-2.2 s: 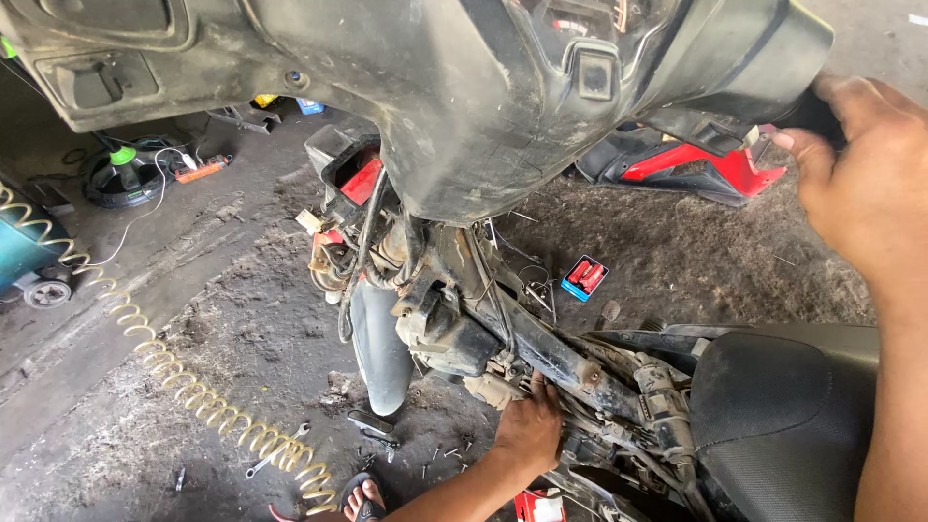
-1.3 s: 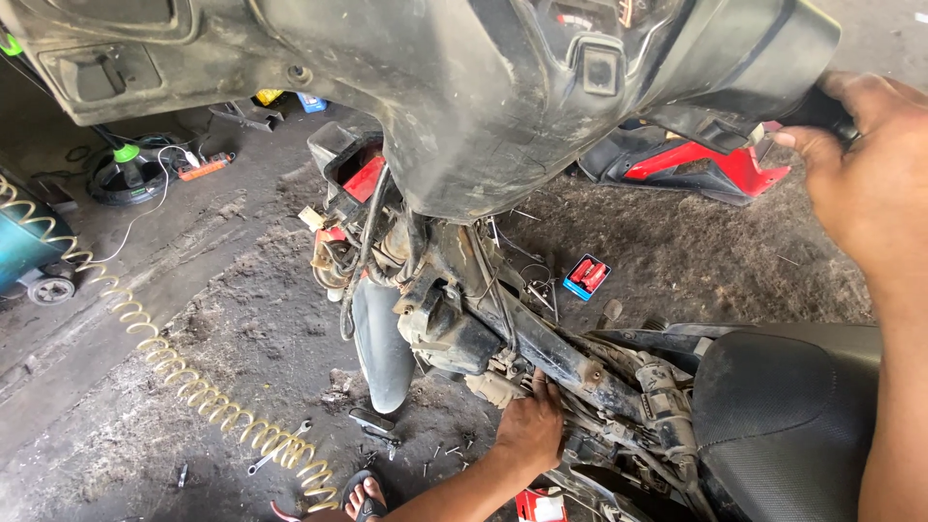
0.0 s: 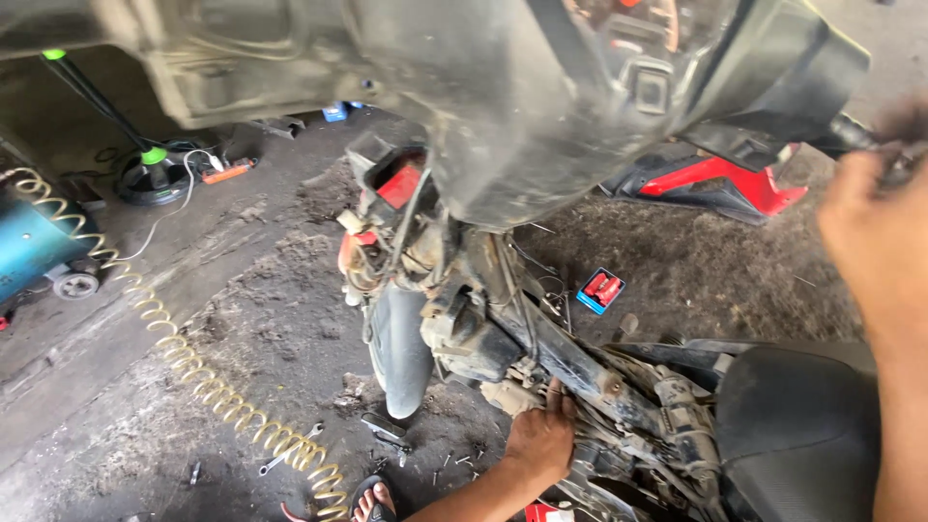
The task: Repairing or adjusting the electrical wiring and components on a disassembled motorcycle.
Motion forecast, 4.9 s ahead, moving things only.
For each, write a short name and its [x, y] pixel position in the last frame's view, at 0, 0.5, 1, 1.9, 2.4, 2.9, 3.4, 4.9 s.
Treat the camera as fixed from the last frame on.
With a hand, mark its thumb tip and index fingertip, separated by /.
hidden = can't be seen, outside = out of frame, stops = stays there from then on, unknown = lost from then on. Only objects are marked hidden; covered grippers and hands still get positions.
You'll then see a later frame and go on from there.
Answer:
left hand: [555, 442]/[564, 390] [569, 499]/[563, 487] outside [553, 465]/[548, 479] [546, 418]/[540, 398] [542, 403]/[541, 392] [518, 396]/[538, 397] [511, 398]/[516, 400]
right hand: [828, 191]/[854, 143] [556, 178]/[556, 200] [572, 166]/[554, 170] [585, 320]/[604, 321] [572, 301]/[595, 319] [568, 305]/[576, 322] [573, 301]/[595, 317] [535, 387]/[547, 400]

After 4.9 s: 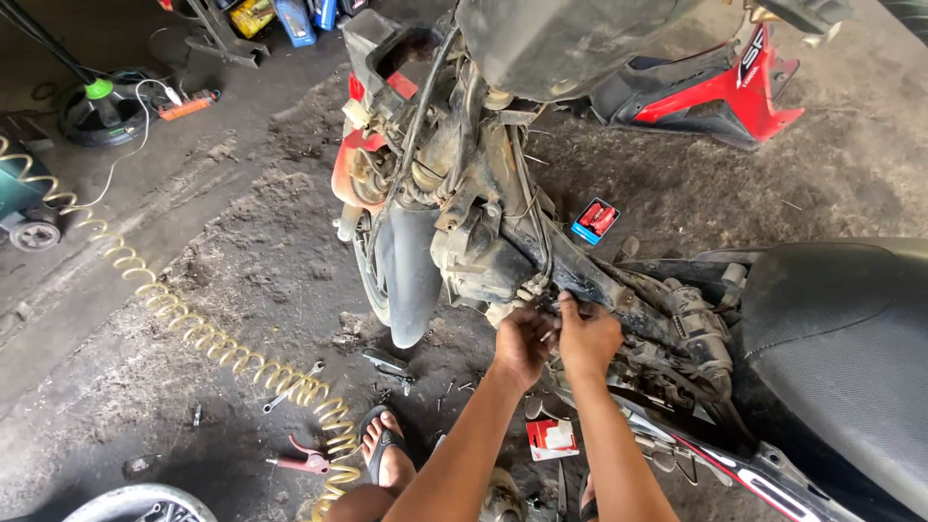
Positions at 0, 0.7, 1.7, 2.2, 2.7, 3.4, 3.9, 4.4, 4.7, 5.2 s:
black injector cap with fuel hose: hidden hidden hidden hidden hidden hidden hidden hidden [569, 294] [564, 318]
left hand: [533, 312]/[538, 313] [552, 318]/[538, 295] [543, 320]/[549, 281] [547, 308]/[545, 283] [550, 305]/[549, 284] [552, 310]/[551, 287] [553, 312]/[550, 289] [553, 315]/[551, 288] [552, 319]/[550, 294] [553, 339]/[550, 312]
right hand: [560, 295]/[571, 309] [566, 290]/[569, 310] [571, 305]/[567, 298] [561, 305]/[563, 300] [564, 297]/[563, 296] [556, 298]/[555, 299] [560, 294]/[559, 296] [562, 293]/[560, 298] [585, 285]/[576, 299] [571, 317]/[576, 310]

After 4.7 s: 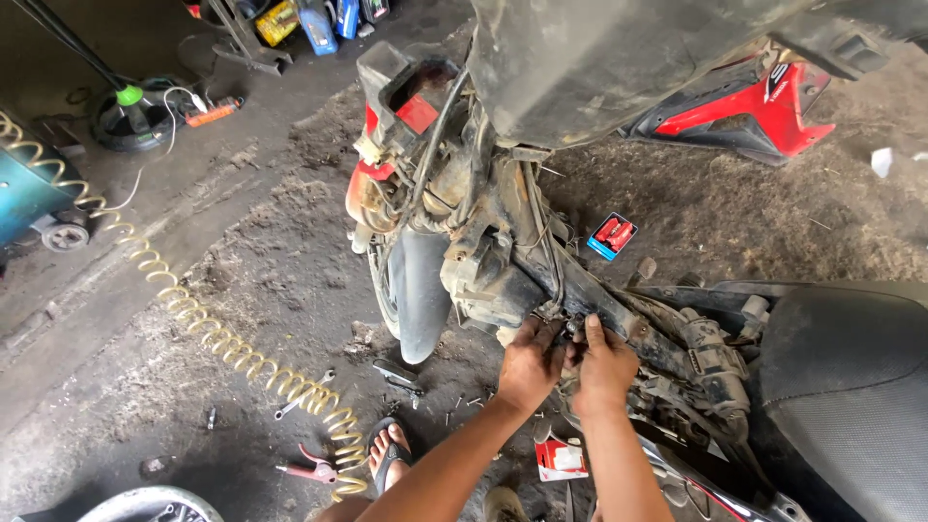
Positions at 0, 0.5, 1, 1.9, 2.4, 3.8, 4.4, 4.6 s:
used black fuel injector: [570, 332] [557, 360] [572, 366] [575, 357] [578, 363] [537, 367] [574, 394] [561, 395]
black injector cap with fuel hose: [579, 323] [573, 348] [588, 359] [586, 346] [589, 349] [657, 328] [596, 315] [599, 315]
left hand: [560, 349]/[559, 323] [560, 371]/[558, 343] [574, 383]/[556, 347] [584, 366]/[589, 374] [591, 375]/[592, 378] [541, 375]/[541, 378] [581, 407]/[585, 386] [567, 406]/[570, 386]
right hand: [595, 315]/[585, 329] [580, 349]/[586, 340] [602, 374]/[596, 339] [588, 351]/[583, 331] [587, 354]/[580, 351] [662, 325]/[637, 338] [604, 329]/[609, 301] [603, 333]/[616, 300]

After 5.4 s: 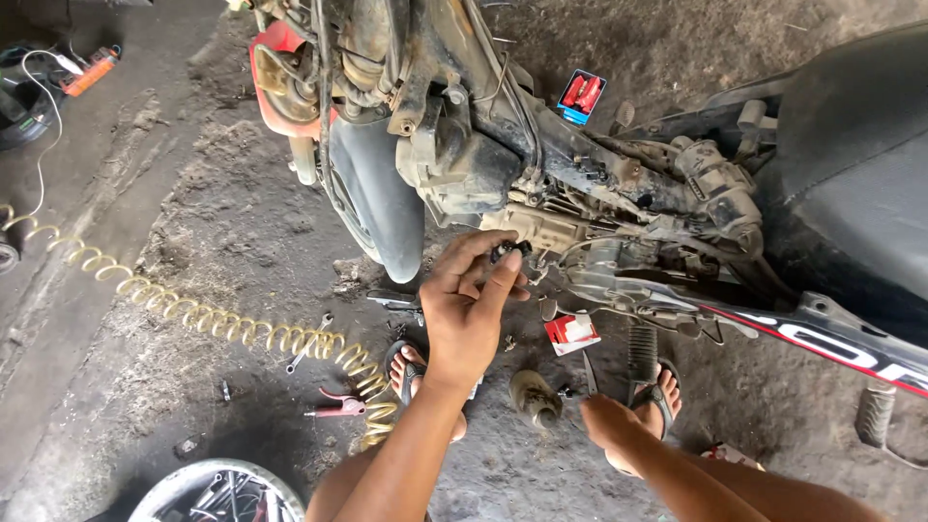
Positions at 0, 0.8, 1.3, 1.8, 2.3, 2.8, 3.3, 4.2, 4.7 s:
used black fuel injector: [509, 251] [529, 245] [531, 269] [540, 276] [570, 298] [570, 302] stops
replacement black fuel injector: hidden hidden [569, 353] [599, 313] [594, 310] [587, 301] stops
left hand: [514, 260]/[515, 239] [529, 254]/[528, 236] [529, 281]/[527, 257] [544, 290]/[532, 272] [557, 304]/[556, 297] [555, 304]/[571, 300] [566, 319]/[565, 302] [562, 315]/[568, 305] [560, 308]/[570, 302]
right hand: [588, 411]/[589, 406] [559, 384]/[568, 369] [566, 365]/[566, 352] [642, 300]/[590, 293] [622, 288]/[577, 292] [590, 306]/[583, 299] [602, 305]/[589, 299] [594, 308]/[582, 306] [594, 311]/[584, 303]

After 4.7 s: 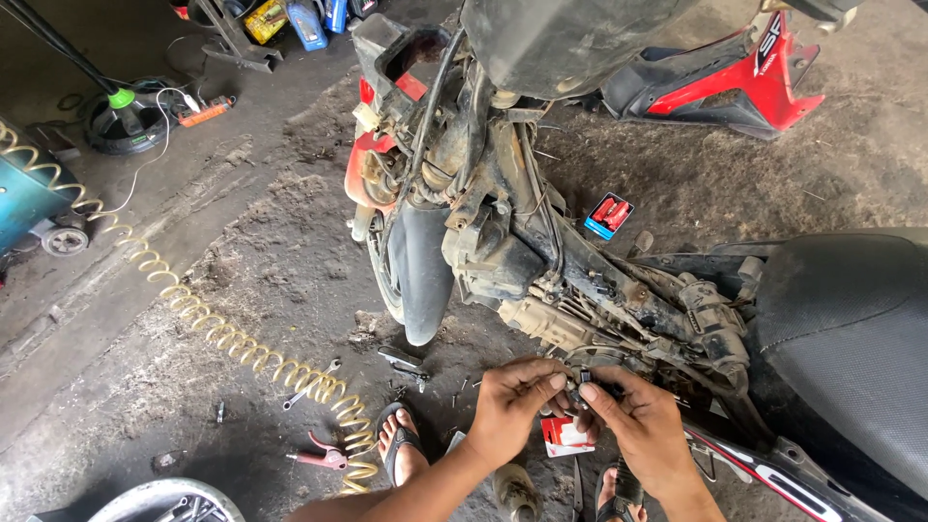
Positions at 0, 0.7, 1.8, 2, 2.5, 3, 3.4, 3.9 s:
used black fuel injector: [571, 381] [567, 386] [575, 433] [576, 437] hidden hidden hidden hidden
replacement black fuel injector: [587, 380] [582, 385] hidden hidden hidden hidden hidden [578, 428]
left hand: [559, 380]/[569, 377] [558, 383]/[563, 382] [525, 345]/[523, 336] [536, 347]/[533, 342] [541, 358]/[538, 350] [542, 360]/[541, 353] [546, 354]/[546, 348] [543, 400]/[546, 388]
right hand: [588, 391]/[581, 383] [582, 396]/[581, 385] [591, 444]/[596, 443] [578, 431]/[577, 435] [591, 415]/[597, 414] [572, 425]/[573, 422] [571, 431]/[572, 419] [585, 442]/[579, 413]

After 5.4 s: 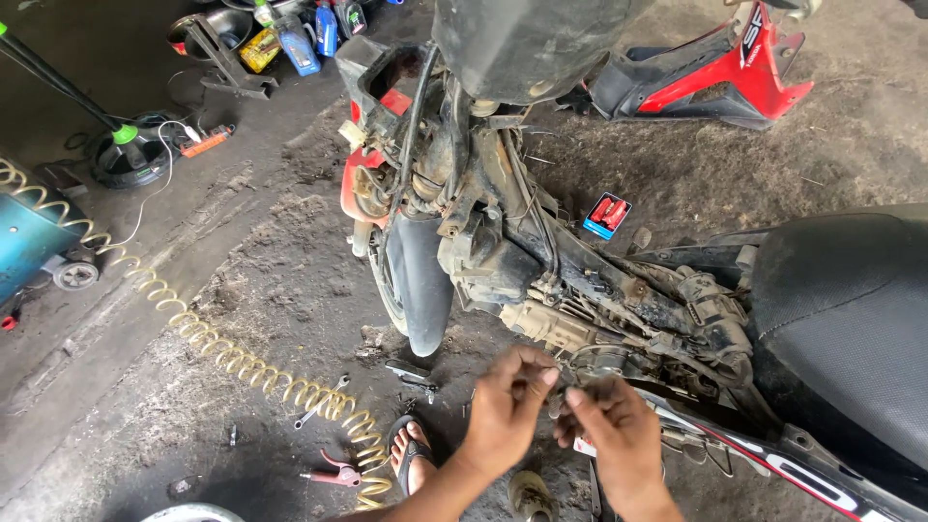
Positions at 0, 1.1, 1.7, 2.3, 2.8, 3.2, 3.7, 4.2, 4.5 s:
replacement black fuel injector: [567, 394] [540, 413] [579, 390] [576, 400] [563, 411] [563, 414] [572, 405] [578, 393] [571, 370]
left hand: [551, 372]/[550, 373] [518, 348]/[520, 348] [553, 393]/[558, 387] [555, 404]/[558, 389] [549, 402]/[556, 390] [547, 400]/[552, 402] [550, 398]/[553, 389] [560, 405]/[567, 393] [557, 375]/[559, 363]
right hand: [577, 394]/[576, 401] [555, 412]/[549, 410] [591, 399]/[588, 378] [579, 415]/[581, 391] [574, 426]/[569, 399] [574, 426]/[568, 399] [580, 416]/[578, 389] [587, 407]/[586, 382] [569, 393]/[572, 359]

